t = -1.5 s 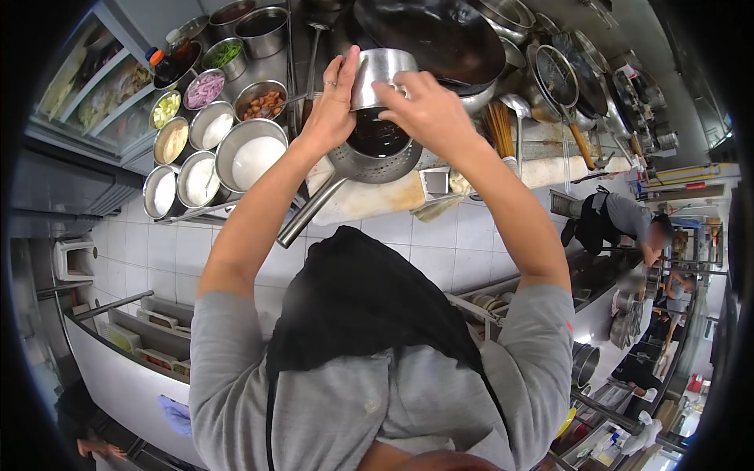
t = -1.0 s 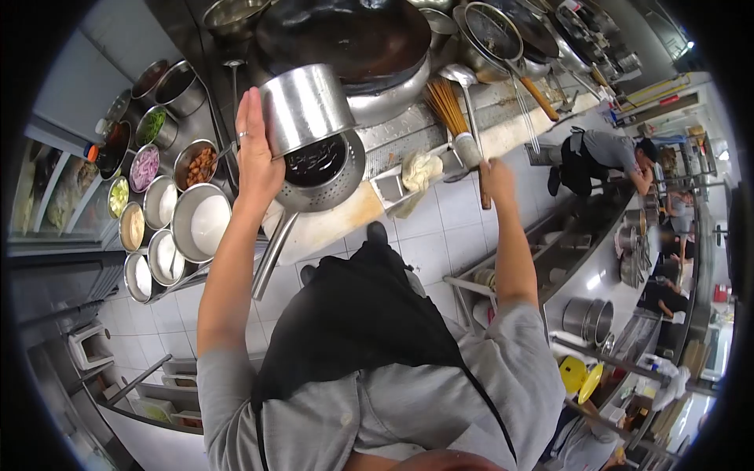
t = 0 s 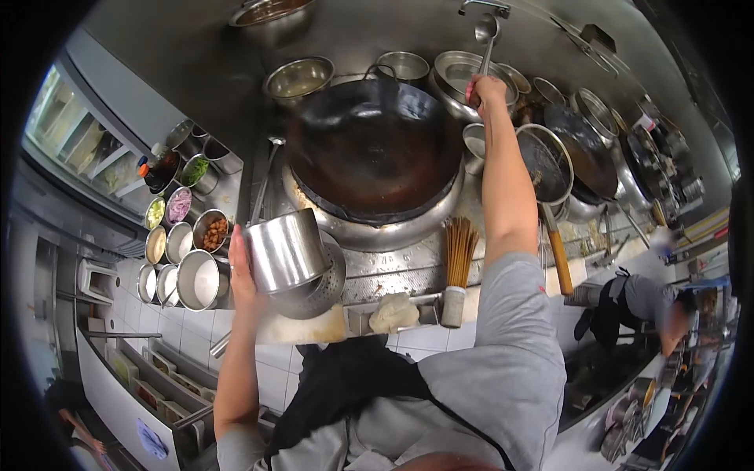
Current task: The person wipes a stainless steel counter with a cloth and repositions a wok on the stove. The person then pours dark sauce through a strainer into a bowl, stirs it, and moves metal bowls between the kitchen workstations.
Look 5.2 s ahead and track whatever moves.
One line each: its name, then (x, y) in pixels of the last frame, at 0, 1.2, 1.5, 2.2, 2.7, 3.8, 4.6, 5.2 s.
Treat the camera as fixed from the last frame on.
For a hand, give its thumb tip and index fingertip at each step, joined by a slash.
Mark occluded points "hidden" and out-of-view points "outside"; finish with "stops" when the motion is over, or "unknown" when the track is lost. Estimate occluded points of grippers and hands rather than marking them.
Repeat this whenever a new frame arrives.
steel pot with sauce residue: (286, 251) (277, 245) (275, 245) (282, 246) (277, 250) (269, 238) (245, 250) (245, 261)
long steel ladle with wooden grip: (485, 59) (479, 105) (438, 169) (493, 100) (484, 94) (486, 253) (398, 345) (398, 345)
left hand: (267, 262)/(238, 233) (253, 258)/(232, 229) (255, 258)/(234, 226) (257, 260)/(236, 226) (253, 265)/(232, 233) (249, 257)/(233, 224) (251, 269)/(229, 238) (255, 279)/(228, 246)
right hand: (472, 73)/(472, 77) (508, 111)/(487, 109) (488, 191)/(461, 186) (491, 118)/(493, 121) (510, 95)/(509, 98) (469, 336)/(486, 313) (204, 244)/(209, 240) (215, 250)/(222, 245)

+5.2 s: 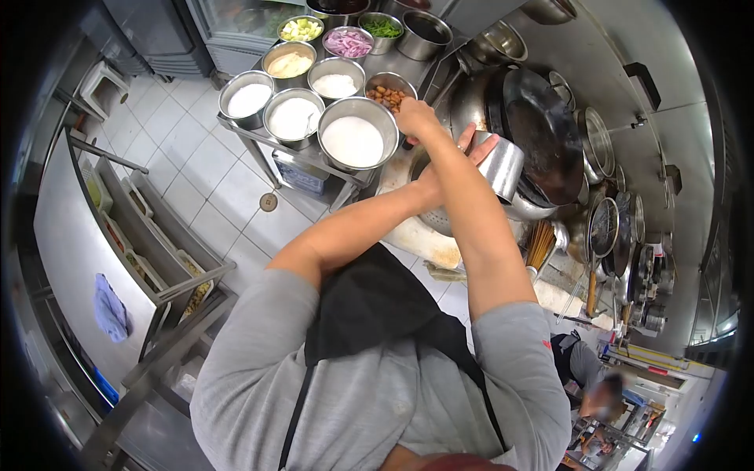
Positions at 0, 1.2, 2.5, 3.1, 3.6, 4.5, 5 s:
steel pot with sauce residue: (497, 166) (523, 158) (509, 158) (510, 159) (512, 160) stops
small metal spoon: (397, 110) (494, 180) (502, 157) (507, 157) (502, 168) hidden hidden
left hand: (482, 184)/(493, 143) (487, 141)/(524, 110) (480, 153)/(507, 109) (480, 151)/(512, 111) (481, 153)/(512, 113) (479, 159)/(515, 118) (479, 162)/(516, 120)
right hand: (403, 117)/(404, 117) (503, 212)/(507, 202) (509, 192)/(516, 181) (507, 191)/(513, 177) (503, 194)/(509, 182) (499, 188)/(504, 173) (508, 197)/(515, 186)

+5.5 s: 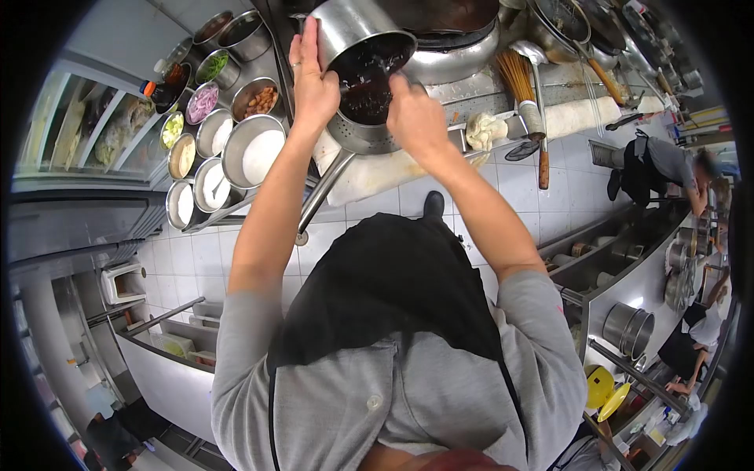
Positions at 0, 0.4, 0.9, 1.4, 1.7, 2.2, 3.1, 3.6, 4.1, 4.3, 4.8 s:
small metal spoon: (384, 69) hidden hidden hidden (403, 69) (399, 74) (379, 78) (387, 81) (394, 83) (387, 82) (391, 87)
right hand: (399, 92)/(402, 87) (390, 75)/(385, 65) (390, 78)/(387, 65) (398, 89)/(396, 73) (410, 106)/(407, 91) (409, 107)/(408, 91) (391, 106)/(387, 87) (392, 86)/(390, 76) (405, 102)/(402, 94) (404, 103)/(401, 91) (411, 102)/(409, 93)

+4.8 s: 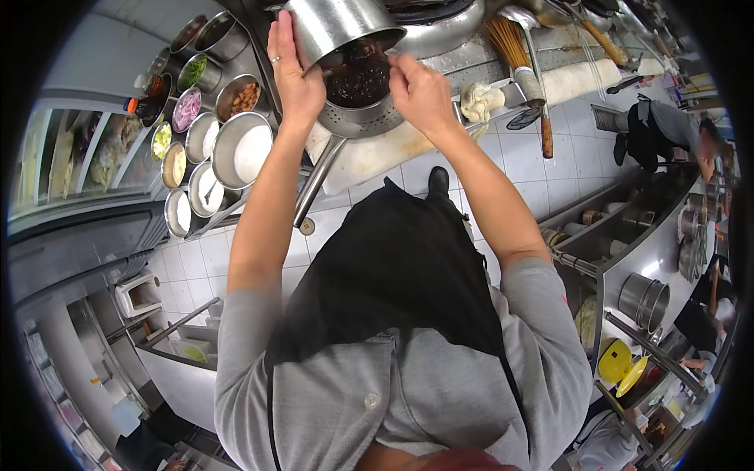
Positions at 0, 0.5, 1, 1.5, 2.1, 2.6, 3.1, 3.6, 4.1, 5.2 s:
steel pot with sauce residue: (343, 27) (337, 26) (336, 23) (318, 30) (313, 34) (300, 33) (281, 36) (264, 43) (247, 45) (316, 8)
small metal spoon: (372, 66) (379, 70) (375, 74) (397, 81) (395, 71) (387, 72) (390, 77) (386, 85) outside outside
left hand: (307, 63)/(286, 13) (305, 60)/(283, 14) (305, 58)/(278, 14) (295, 67)/(258, 27) (299, 72)/(253, 39) (301, 65)/(244, 55) (291, 67)/(249, 66) (274, 69)/(271, 54) (256, 72)/(266, 59) (274, 21)/(302, 30)
right hand: (395, 79)/(392, 70) (401, 91)/(396, 83) (397, 95)/(393, 86) (408, 101)/(404, 93) (402, 94)/(399, 87) (398, 103)/(399, 96) (396, 109)/(399, 104) (395, 108)/(398, 104) (447, 7)/(439, 8) (529, 51)/(536, 56)

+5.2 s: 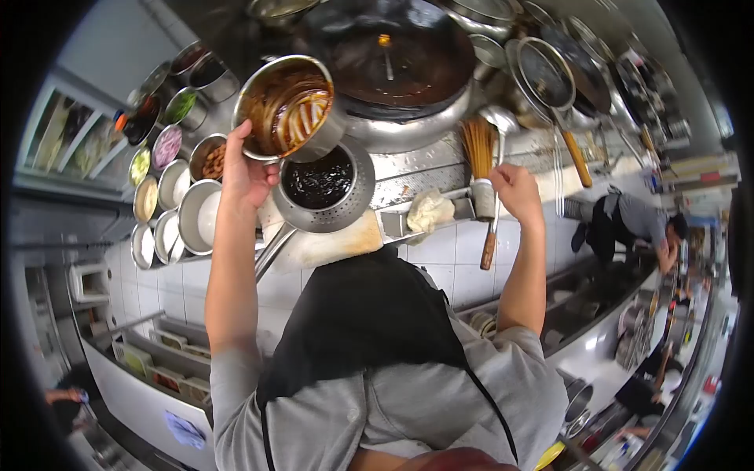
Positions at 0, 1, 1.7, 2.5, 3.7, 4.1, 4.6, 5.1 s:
steel pot with sauce residue: (289, 108) (338, 36) (376, 48) outside outside outside hidden hidden
long steel ladle with wooden grip: (500, 177) (454, 124) (442, 129) outside outside outside (508, 79) (520, 169)
left hand: (245, 121)/(272, 130) (312, 54)/(316, 55) (349, 49)/(315, 55) (201, 179)/(216, 154) (211, 234)/(214, 214) (210, 239)/(212, 216) (214, 188)/(233, 166) (231, 184)/(251, 172)
right hand: (487, 177)/(495, 180) (492, 213)/(485, 195) (511, 190)/(483, 179) outside outside outside (501, 168)/(502, 158) (511, 251)/(516, 248)

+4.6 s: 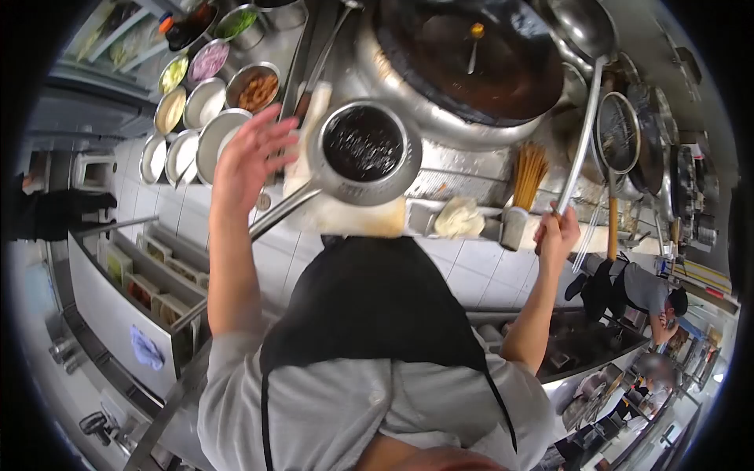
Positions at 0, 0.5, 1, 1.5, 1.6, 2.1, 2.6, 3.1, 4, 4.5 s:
steel pot of dark sauce: (363, 144) (363, 144) (363, 144) (363, 145) (364, 144) (404, 172) (530, 354) (551, 404) (565, 413) (571, 416)
long steel ladle with wooden grip: (587, 127) (557, 212) (537, 216) stops
left hand: (250, 133)/(277, 110) (268, 127)/(294, 119) (250, 147)/(280, 134) (289, 143)/(309, 136) (291, 146)/(310, 139) (328, 128)/(357, 120) (566, 316)/(561, 306) (587, 392)/(578, 386) (600, 325)/(589, 329) (548, 298)/(545, 296)
right hand: (547, 213)/(551, 203) (519, 287)/(524, 286) (541, 252)/(538, 260) (400, 131)/(403, 136) (395, 130)/(402, 134) (442, 184)/(451, 190) (522, 368)/(520, 376) (532, 407)/(528, 411) (559, 409)/(556, 407) (565, 398)/(565, 390)

